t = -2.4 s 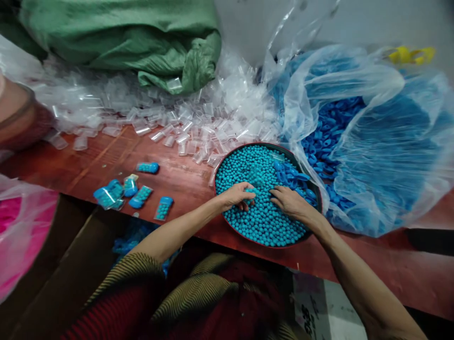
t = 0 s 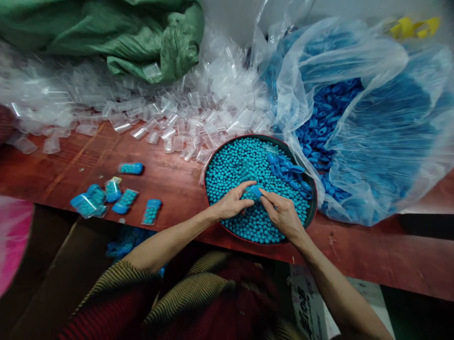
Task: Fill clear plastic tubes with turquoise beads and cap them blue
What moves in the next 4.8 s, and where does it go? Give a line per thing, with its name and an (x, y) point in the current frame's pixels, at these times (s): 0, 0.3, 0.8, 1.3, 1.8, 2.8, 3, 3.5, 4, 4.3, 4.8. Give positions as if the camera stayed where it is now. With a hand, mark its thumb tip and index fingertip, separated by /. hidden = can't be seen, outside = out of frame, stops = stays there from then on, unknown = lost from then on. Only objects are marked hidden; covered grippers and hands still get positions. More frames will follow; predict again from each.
blue plastic cap: (255, 192) (254, 192) (255, 193) (257, 195) (252, 188) (246, 190) (240, 186) (258, 190) (260, 195) (259, 196) (255, 189)
left hand: (256, 203)/(257, 183) (256, 201)/(258, 182) (254, 201)/(258, 187) (257, 202)/(257, 190) (254, 195)/(254, 177) (250, 193)/(250, 185) (245, 189)/(245, 183) (255, 199)/(255, 194) (256, 202)/(259, 192) (260, 203)/(258, 193) unknown
right hand: (262, 198)/(253, 190) (260, 199)/(251, 192) (260, 202)/(250, 198) (266, 201)/(260, 190) (239, 214)/(251, 180) (237, 206)/(246, 181) (232, 206)/(239, 182) (258, 195)/(254, 183) (260, 200)/(253, 189) (261, 199)/(252, 188) (259, 193)/(251, 180)

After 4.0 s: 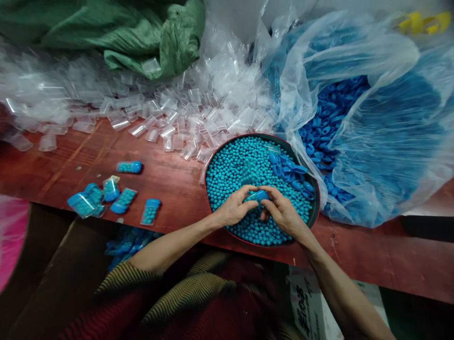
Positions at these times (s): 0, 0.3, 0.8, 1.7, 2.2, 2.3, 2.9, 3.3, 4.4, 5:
clear tube of turquoise beads: (255, 198) (255, 199) (253, 193) (258, 207) (213, 195) (183, 190) (148, 218) stops
clear tube of turquoise beads: hidden hidden hidden hidden hidden hidden (247, 181) (254, 182) (255, 186) (257, 191)
blue plastic cap: (262, 196) (261, 197) (257, 190) (255, 198) (214, 192) (185, 186) hidden hidden hidden hidden
blue plastic cap: hidden hidden hidden hidden hidden hidden hidden (272, 181) (259, 184) (262, 192)
right hand: (262, 201)/(256, 190) (263, 200)/(254, 189) (261, 194)/(253, 180) (248, 220)/(254, 188) (250, 202)/(250, 183) (271, 185)/(266, 174) (281, 177)/(279, 178) (272, 184)/(267, 177) (264, 186)/(257, 185) (265, 197)/(260, 187)

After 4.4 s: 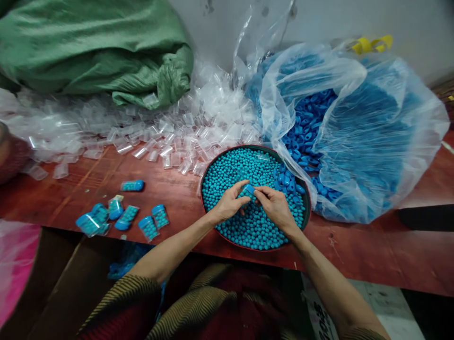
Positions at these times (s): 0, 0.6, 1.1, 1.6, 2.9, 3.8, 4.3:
clear tube of turquoise beads: (246, 192) (247, 196) (245, 194) (243, 202) (156, 198) (146, 197) (146, 197)
blue plastic cap: (250, 190) (253, 197) (247, 189) (243, 196) (160, 194) hidden hidden
left hand: (252, 199)/(250, 181) (250, 199)/(251, 189) (250, 199)/(250, 181) (249, 201)/(248, 193) (164, 194)/(162, 186) (246, 187)/(246, 180) (247, 188)/(247, 182)
right hand: (255, 191)/(249, 191) (256, 202)/(251, 192) (239, 211)/(247, 179) (233, 212)/(247, 183) (272, 178)/(273, 168) (264, 188)/(265, 184) (266, 189)/(262, 182)

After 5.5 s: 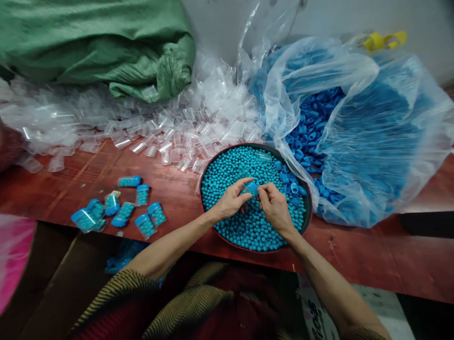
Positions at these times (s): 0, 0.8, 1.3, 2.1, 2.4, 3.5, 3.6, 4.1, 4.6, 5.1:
clear tube of turquoise beads: (249, 190) (248, 193) (247, 195) (190, 185) (184, 186) (160, 189) stops
clear tube of turquoise beads: hidden hidden hidden hidden hidden (250, 178) (250, 178) (248, 184) (247, 187) (245, 189)
blue plastic cap: (254, 189) (254, 191) (247, 190) (193, 185) hidden hidden hidden hidden hidden hidden
blue plastic cap: hidden hidden hidden hidden hidden hidden hidden (258, 185) (251, 185) (249, 188)
left hand: (254, 195)/(255, 180) (251, 198)/(251, 189) (250, 196)/(251, 185) (194, 189)/(195, 179) (189, 180)/(190, 173) (248, 182)/(247, 177) (248, 181)/(248, 178) (247, 185)/(249, 181) (251, 191)/(251, 177) (249, 191)/(250, 181)
right hand: (258, 188)/(257, 195) (259, 190)/(257, 184) (234, 209)/(246, 180) (268, 185)/(268, 175) (277, 167)/(280, 165) (266, 182)/(265, 177) (264, 180)/(261, 175) (260, 188)/(252, 182) (255, 185)/(253, 188) (255, 194)/(247, 188)

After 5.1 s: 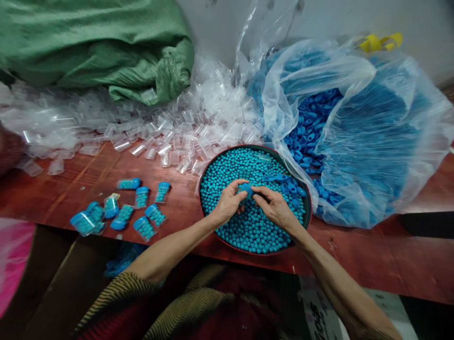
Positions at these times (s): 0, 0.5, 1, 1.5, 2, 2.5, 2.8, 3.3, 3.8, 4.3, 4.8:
clear tube of turquoise beads: (244, 191) (245, 197) (245, 201) (242, 198) (241, 201) (232, 201) (164, 191) (162, 196) stops
clear tube of turquoise beads: hidden hidden hidden hidden hidden hidden hidden (248, 173) (257, 178) (256, 181) (250, 183)
blue plastic cap: (248, 190) (246, 192) (244, 195) (250, 196) (241, 195) (231, 196) (169, 189) hidden hidden hidden hidden
blue plastic cap: hidden hidden hidden hidden hidden hidden hidden (267, 176) (269, 186) (264, 182) (255, 184)
left hand: (248, 193)/(248, 183) (254, 198)/(251, 188) (249, 198)/(247, 195) (246, 202)/(244, 188) (243, 201)/(243, 191) (233, 198)/(234, 193) (171, 190)/(171, 181) (246, 175)/(241, 169) (256, 183)/(253, 176) (250, 178)/(252, 177) (252, 188)/(253, 174)
right hand: (253, 196)/(246, 190) (239, 211)/(248, 188) (237, 215)/(242, 198) (253, 194)/(250, 186) (232, 216)/(240, 190) (223, 218)/(232, 190) (261, 189)/(258, 183) (263, 177)/(270, 177) (269, 187)/(268, 181) (266, 184)/(259, 176) (258, 184)/(253, 185)

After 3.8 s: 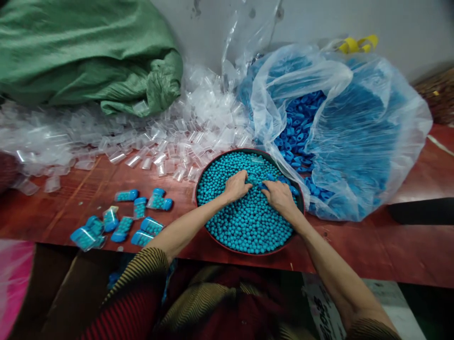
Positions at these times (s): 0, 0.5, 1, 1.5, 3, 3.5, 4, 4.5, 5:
clear tube of turquoise beads: (157, 195) (157, 195) (157, 195) (157, 195) (157, 195) (157, 195) (157, 195) (140, 194) hidden
clear tube of turquoise beads: (160, 204) (160, 204) (160, 204) (160, 204) (160, 204) (160, 204) (160, 204) (145, 211) hidden
clear tube of turquoise beads: (253, 180) (251, 184) (245, 186) (246, 192) (247, 205) (242, 201) (135, 200) (121, 207) hidden
blue plastic cap: (265, 187) (258, 184) (250, 186) (250, 191) (247, 200) (247, 199) hidden hidden hidden
blue-capped bead tube: (82, 238) (82, 238) (82, 238) (82, 238) (82, 238) (82, 238) (82, 238) (73, 244) hidden
left hand: (251, 185)/(248, 178) (245, 181)/(247, 179) (247, 191)/(248, 177) (249, 194)/(251, 182) (251, 205)/(249, 197) (243, 202)/(242, 194) (136, 192)/(134, 183) (125, 203)/(125, 195) (87, 271)/(90, 260)
right hand: (264, 188)/(263, 182) (261, 185)/(254, 178) (253, 187)/(248, 188) (255, 195)/(248, 194) (238, 217)/(247, 191) (238, 222)/(249, 185) (199, 226)/(188, 205) (156, 217)/(151, 201) (96, 296)/(100, 286)

